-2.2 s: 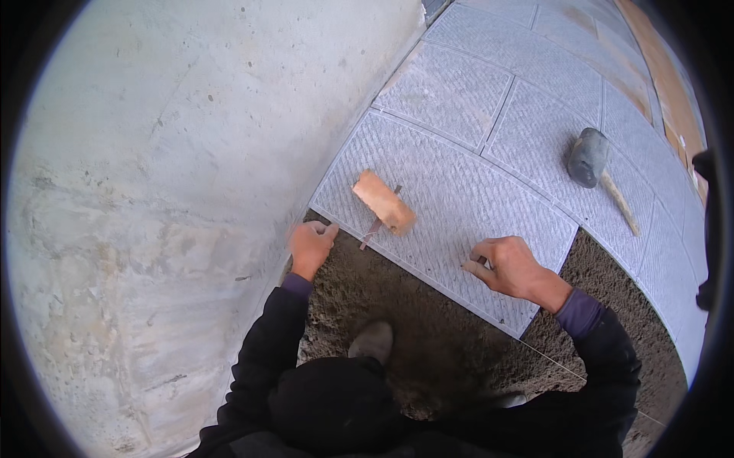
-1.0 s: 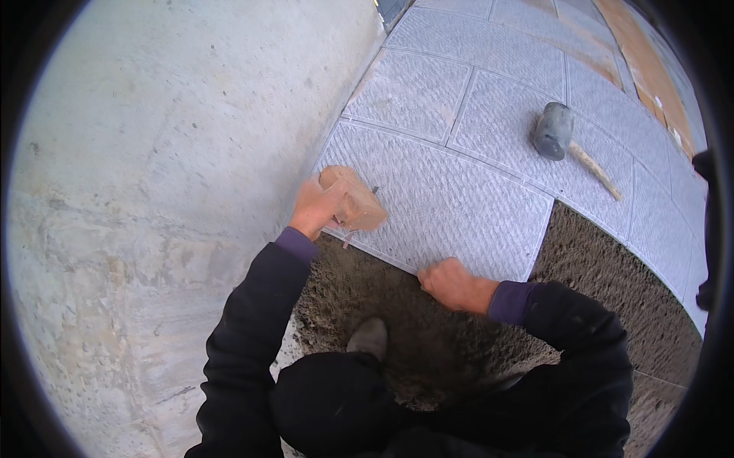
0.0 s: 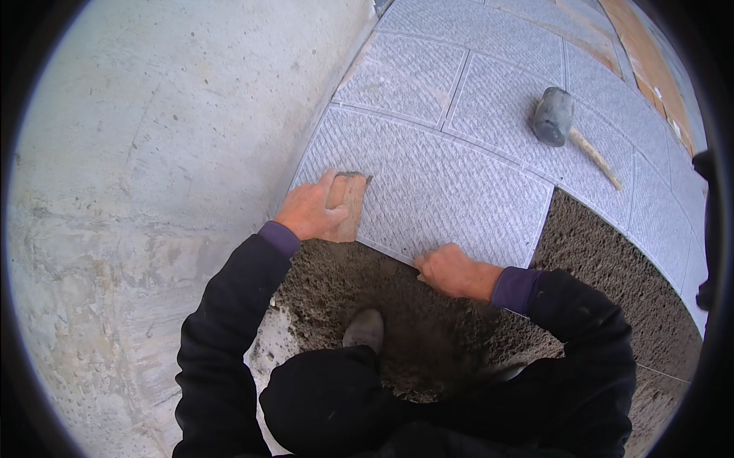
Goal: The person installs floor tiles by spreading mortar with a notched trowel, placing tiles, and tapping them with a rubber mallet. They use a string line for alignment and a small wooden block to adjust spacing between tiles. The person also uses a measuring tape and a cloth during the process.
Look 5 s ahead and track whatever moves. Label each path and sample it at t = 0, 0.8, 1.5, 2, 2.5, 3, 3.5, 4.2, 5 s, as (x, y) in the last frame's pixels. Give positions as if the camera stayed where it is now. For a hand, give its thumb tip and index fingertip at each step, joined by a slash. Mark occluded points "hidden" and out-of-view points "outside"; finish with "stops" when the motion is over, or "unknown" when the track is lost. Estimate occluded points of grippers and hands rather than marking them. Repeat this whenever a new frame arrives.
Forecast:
white string line: (420, 269) (546, 333) (546, 333) (546, 333) (546, 333) (546, 333) (546, 333) (580, 343) (555, 325)
left hand: (340, 209)/(331, 169) (341, 214)/(331, 174) (434, 291)/(441, 270) (463, 280)/(473, 262) (438, 244)/(450, 230) (434, 280)/(436, 262) (436, 260)/(435, 248) (460, 285)/(459, 280) (314, 229)/(300, 207)
right hand: (427, 272)/(427, 268) (424, 257)/(438, 250) (521, 267)/(540, 273) (578, 310)/(589, 298) (518, 349)/(527, 350) (499, 345)/(509, 348) (505, 337)/(511, 342) (547, 320)/(548, 326) (558, 280)/(561, 287)

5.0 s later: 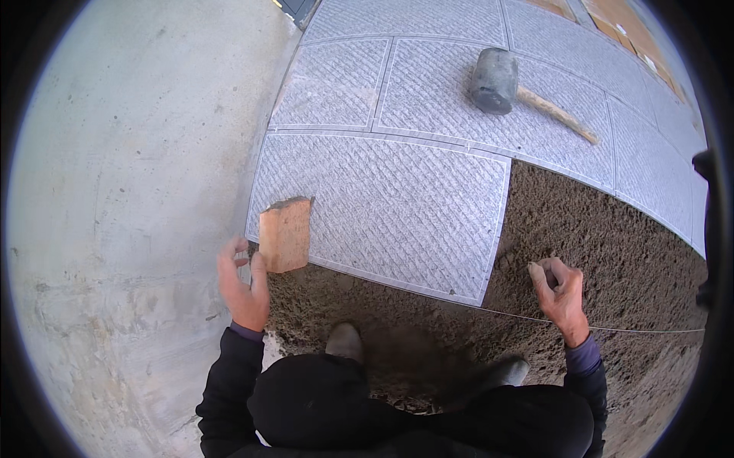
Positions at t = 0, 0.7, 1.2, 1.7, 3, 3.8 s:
left hand: (259, 260)/(242, 242) (310, 249)/(291, 222) (320, 247)/(310, 222) (325, 249)/(315, 225) (437, 162)/(450, 146) (443, 159)/(451, 153)
right hand: (533, 266)/(539, 272) (476, 153)/(477, 145) (480, 149)/(481, 148) (491, 151)/(491, 149) stops

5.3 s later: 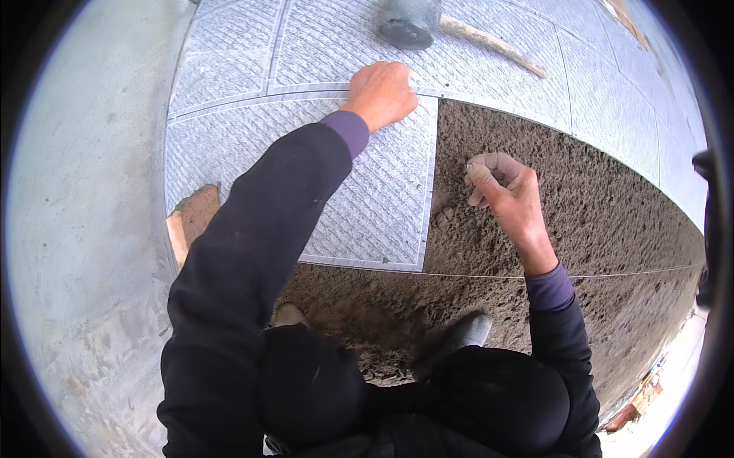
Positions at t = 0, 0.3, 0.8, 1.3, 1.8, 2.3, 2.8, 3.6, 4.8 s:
orange brick piece: (192, 220) (192, 220) (200, 230) (203, 227) (201, 224) (199, 233) stops
white string line: (493, 276) (493, 276) (526, 309) (528, 311) (562, 251) stops
left hand: (404, 92)/(396, 94) (387, 118)/(356, 99) (209, 235)/(177, 218) (206, 230)/(181, 217) (200, 233)/(176, 216) outside/(240, 435) (254, 423)/(258, 400) (245, 455)/(211, 421) outside
right hand: (471, 166)/(468, 171) (431, 230)/(439, 231) (430, 261)/(438, 250) (431, 257)/(439, 250) (466, 237)/(472, 234) (511, 452)/(532, 412) outside/(518, 457) outside (457, 433)/(455, 421)

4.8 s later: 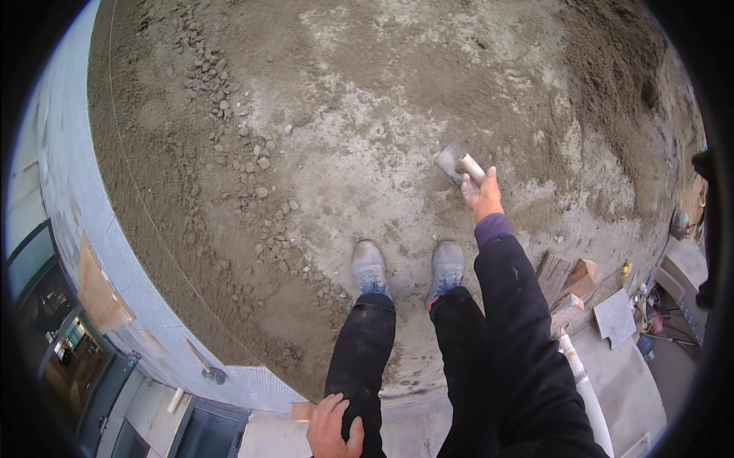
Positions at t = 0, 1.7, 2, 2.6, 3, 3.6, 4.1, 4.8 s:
notched trowel: (461, 169) (206, 328) (216, 316) (159, 256) (184, 285) (133, 98) (114, 85) (116, 23)
left hand: (358, 421)/(346, 402) (285, 369)/(286, 365) (273, 363)/(279, 359) (270, 363)/(276, 360) (269, 364)/(275, 359) (289, 335)/(304, 336) (62, 174)/(74, 175) (70, 77)/(72, 82)
right hand: (494, 166)/(475, 171) (217, 339)/(224, 322) (225, 330)/(230, 312) (163, 269)/(170, 256) (185, 294)/(196, 280) (135, 113)/(150, 100) (114, 101)/(127, 81) (115, 33)/(126, 19)

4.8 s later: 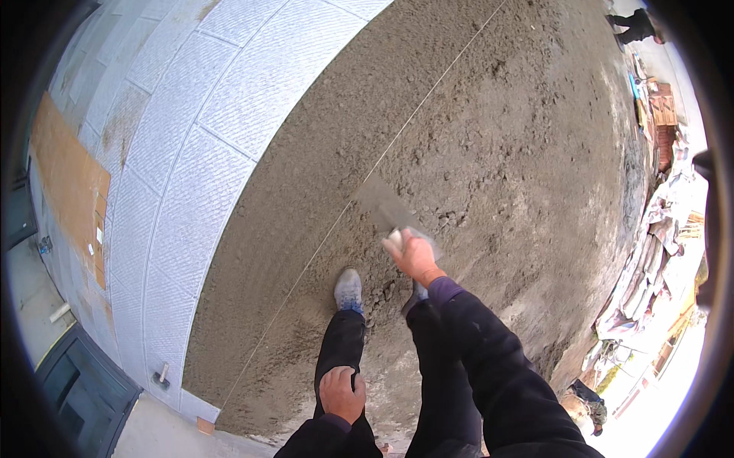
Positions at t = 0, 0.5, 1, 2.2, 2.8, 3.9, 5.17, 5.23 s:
notched trowel: (398, 223) (469, 122) (449, 130) (486, 49) (517, 23) (546, 36) (521, 6) (522, 4)
left hand: (359, 377)/(353, 372) (377, 353)/(371, 351) (505, 243)/(491, 234) (535, 188)/(522, 186) (543, 182)/(531, 180) (546, 137)/(535, 135) (591, 57)/(583, 54) (593, 61)/(584, 58)
right hand: (385, 245)/(402, 242) (455, 129)/(467, 137) (452, 146)/(459, 140) (489, 51)/(495, 60) (517, 21)/(520, 34) (542, 38)/(549, 50) (522, 9)/(525, 13) (524, 7)/(527, 10)

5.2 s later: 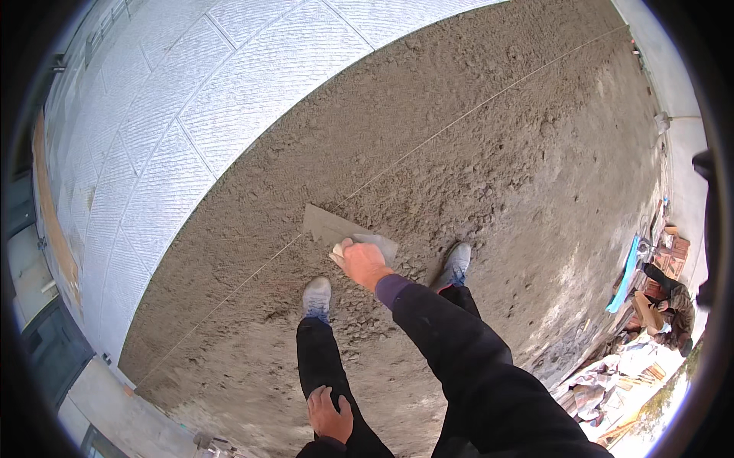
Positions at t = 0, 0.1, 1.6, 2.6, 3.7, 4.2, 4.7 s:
notched trowel: (347, 237) (361, 226) (504, 142) (562, 104) (587, 61) (612, 48) (597, 70)
left hand: (341, 398)/(327, 388) (345, 399)/(331, 391) (533, 275)/(513, 256) (594, 210)/(579, 200) (624, 146)/(615, 134) (653, 113)/(644, 105) (648, 113)/(641, 105)
right hand: (329, 258)/(349, 252) (343, 247)/(363, 241) (500, 160)/(510, 162) (565, 112)/(565, 117) (589, 69)/(592, 73) (614, 49)/(613, 59) (601, 68)/(598, 78)

